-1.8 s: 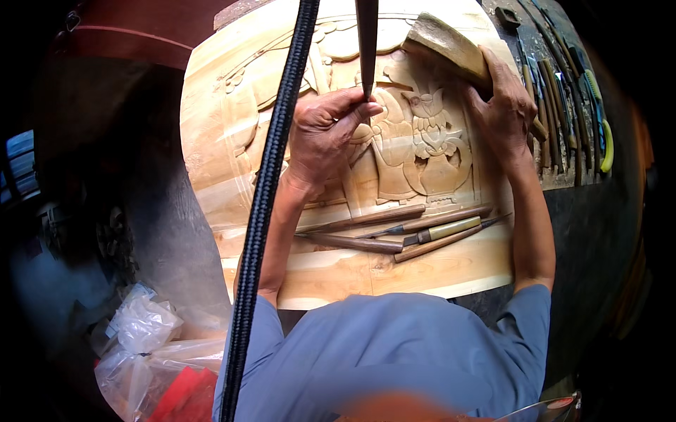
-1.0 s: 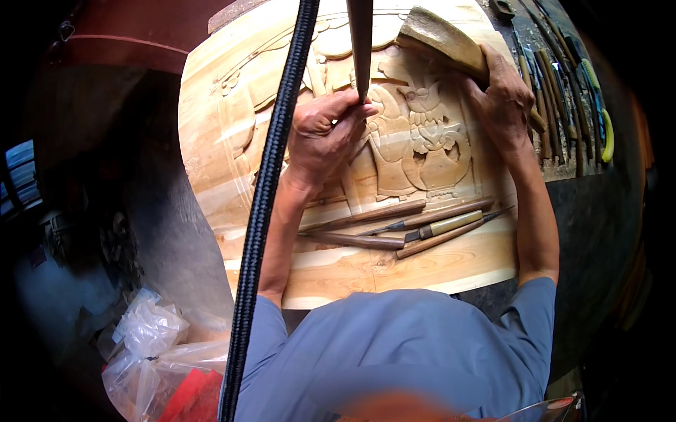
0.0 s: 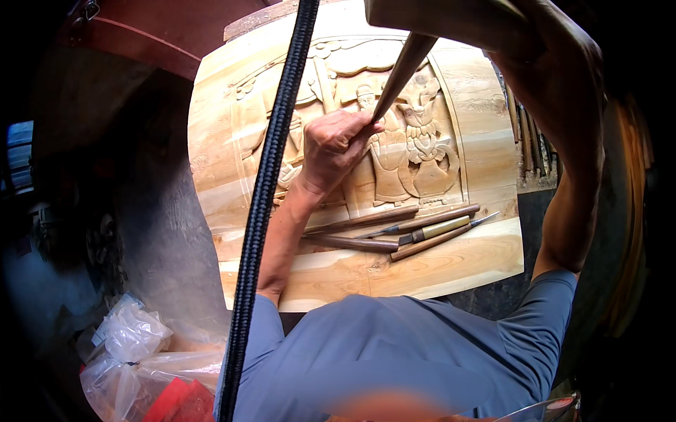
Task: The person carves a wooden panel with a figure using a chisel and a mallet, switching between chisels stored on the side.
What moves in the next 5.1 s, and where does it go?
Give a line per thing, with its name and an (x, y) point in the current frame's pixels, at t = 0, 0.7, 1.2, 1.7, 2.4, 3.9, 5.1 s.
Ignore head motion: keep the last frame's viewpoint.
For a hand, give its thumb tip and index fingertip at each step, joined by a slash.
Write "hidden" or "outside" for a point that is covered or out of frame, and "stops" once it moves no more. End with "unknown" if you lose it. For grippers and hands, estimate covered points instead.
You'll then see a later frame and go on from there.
wooden mallet: (475, 23) (497, 58) (586, 61) (571, 92) (565, 95) (571, 98) (610, 138)
flat chisel with dark reddish-brown handle: (399, 76) (406, 107) (322, 60) (359, 66) (365, 64) (400, 89) (433, 123)
left hand: (381, 128)/(378, 117) (380, 136)/(377, 126) (362, 109)/(361, 101) (368, 125)/(366, 116) (375, 126)/(369, 117) (378, 131)/(379, 123) (386, 136)/(380, 129)
right hand: (490, 49)/outside (525, 66)/(529, 34) (556, 94)/(575, 62) (536, 106)/(540, 84) (529, 90)/(548, 65) (520, 96)/(564, 84) (549, 119)/(582, 94)

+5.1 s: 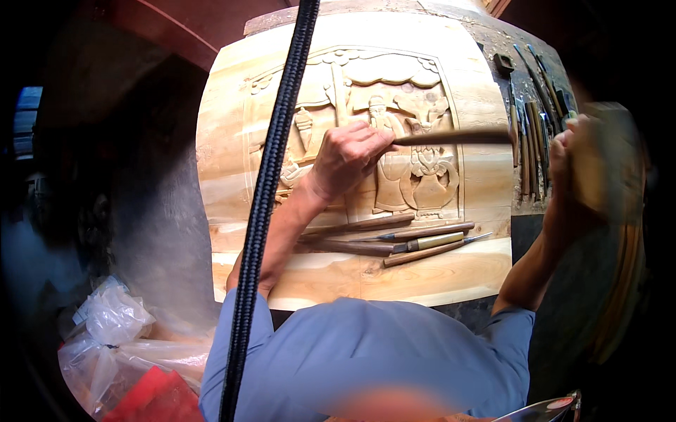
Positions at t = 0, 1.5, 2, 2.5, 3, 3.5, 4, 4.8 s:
wooden mallet: (604, 164) (484, 119) (484, 120) (483, 120) (480, 119) (480, 119) (480, 119) (490, 96)
flat chisel with dark reddish-brown handle: (438, 138) (265, 118) (267, 117) (264, 124) (309, 91) (314, 87) (328, 79) (350, 91)
left hand: (393, 146)/(387, 139) (310, 130)/(305, 130) (317, 132)/(310, 131) (318, 136)/(311, 134) (371, 129)/(366, 121) (376, 131)/(372, 121) (387, 133)/(381, 124) (392, 132)/(381, 127)
right hand: (548, 144)/(582, 122) (474, 127)/(495, 104) stops

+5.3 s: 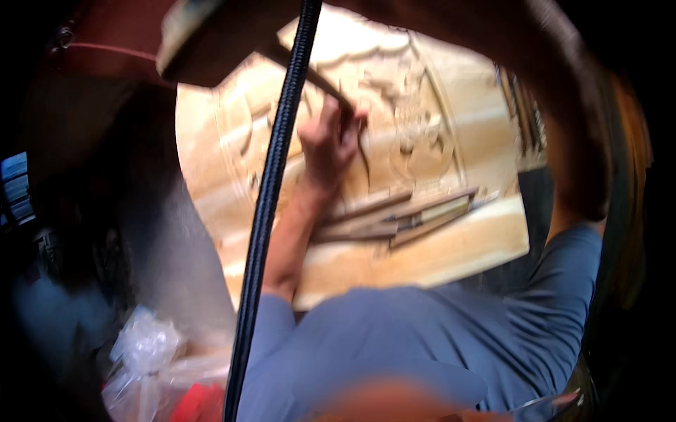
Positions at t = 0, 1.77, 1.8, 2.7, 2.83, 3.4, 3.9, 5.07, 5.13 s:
wooden mallet: (238, 32) (229, 2) outside (447, 61) (454, 67) stops
flat chisel with dark reddish-brown handle: (315, 78) (301, 91) (292, 93) (366, 165) (401, 185) (431, 229) (443, 242) (432, 242) (432, 242)
left hand: (363, 108)/(351, 105) (347, 113)/(341, 111) (344, 112)/(338, 111) (365, 228)/(362, 221) (388, 241)/(378, 232) (407, 260)/(403, 248) (400, 259)/(387, 256) (373, 222)/(370, 219) (372, 223)/(368, 219)
right hand: (378, 18)/outside outside outside (447, 79)/(455, 50) (458, 106)/(454, 83) (445, 219)/(441, 197) (449, 244)/(440, 237) (528, 124)/(531, 120) (534, 117)/(537, 113)

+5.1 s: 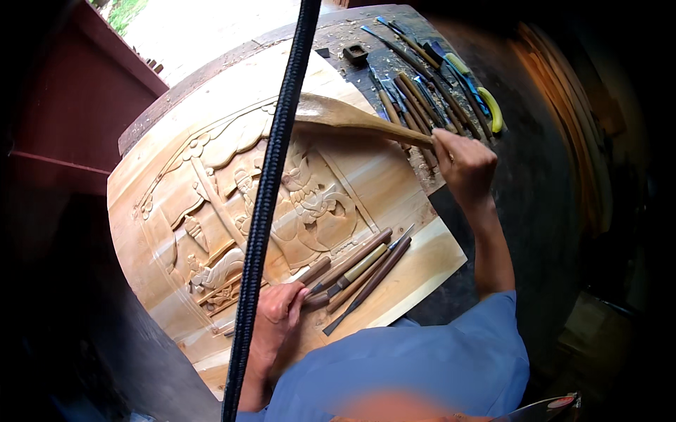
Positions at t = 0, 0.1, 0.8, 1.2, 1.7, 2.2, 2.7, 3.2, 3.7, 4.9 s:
narrow chisel with dark brown handle: hidden hidden hidden (445, 104) (334, 282) (180, 189) (185, 190) (184, 189) (204, 199) (290, 261)
left hand: (308, 288)/(303, 286) (307, 289)/(302, 287) (307, 291)/(303, 289) (304, 284)/(300, 274) (290, 278)/(290, 261) (244, 208)/(236, 203) (250, 207)/(242, 203) (251, 208)/(244, 202) (261, 209)/(254, 207) (241, 275)/(244, 266)
right hand: (432, 145)/(434, 140) (439, 134)/(441, 129) (421, 129)/(428, 128) (437, 123)/(444, 126) (371, 289)/(375, 278) (381, 141)/(377, 132) (377, 140)/(373, 129) (373, 143)/(370, 132) (376, 128)/(375, 113) (324, 251)/(309, 222)

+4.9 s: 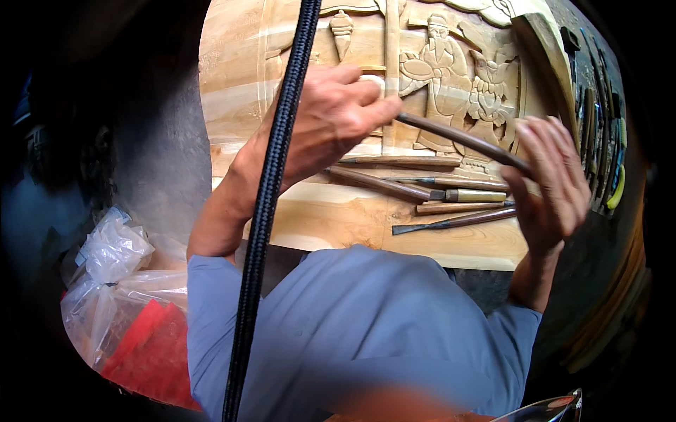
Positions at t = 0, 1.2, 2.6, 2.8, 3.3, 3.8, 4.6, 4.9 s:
narrow chisel with dark brown handle: (454, 135) (576, 160) hidden hidden hidden hidden hidden hidden
chisel with light brown handle: hidden hidden (596, 160) (596, 160) (594, 154) (592, 162) (484, 167) (484, 104)
left hand: (370, 110)/(383, 103) (415, 195)/(421, 185) (425, 208)/(431, 200) (423, 207)/(428, 199) (422, 208)/(428, 201) (421, 207)/(429, 201) (445, 159)/(473, 144) (418, 99)/(423, 89)
right hand: (501, 156)/(515, 118) (573, 147)/(576, 151) (534, 93)/(544, 74) (550, 100)/(561, 87) (590, 149)/(591, 152) (586, 162)/(589, 163) (504, 198)/(503, 170) (564, 136)/(576, 112)

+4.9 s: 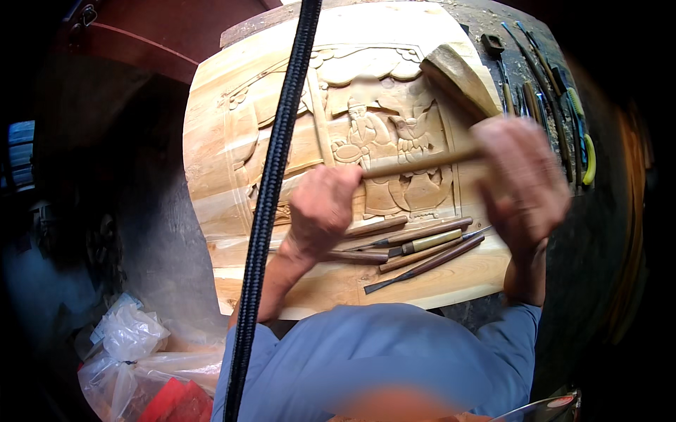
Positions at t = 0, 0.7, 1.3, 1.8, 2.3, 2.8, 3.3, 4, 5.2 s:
wooden mallet: (467, 87) (468, 80) (550, 122) (550, 119) (543, 120) (499, 74) (256, 74) (260, 69) (460, 58)
chisel with light brown handle: (407, 166) (283, 103) (296, 98) (295, 99) (295, 98) (323, 108) (328, 119) (326, 115) (286, 152)
left hand: (354, 179)/(354, 170) (345, 134)/(335, 129) (352, 134)/(341, 127) (351, 133)/(341, 126) (351, 132)/(342, 125) (364, 138)/(349, 133) (358, 135)/(346, 133) (359, 134)/(349, 134) (307, 199)/(305, 187)
right hand: (476, 167)/(479, 139) (467, 97)/(486, 71) (579, 117)/(536, 76) (572, 117)/(537, 77) (565, 112)/(528, 77) (472, 89)/(479, 34) (358, 59)/outside (380, 51)/outside (455, 71)/(464, 44)

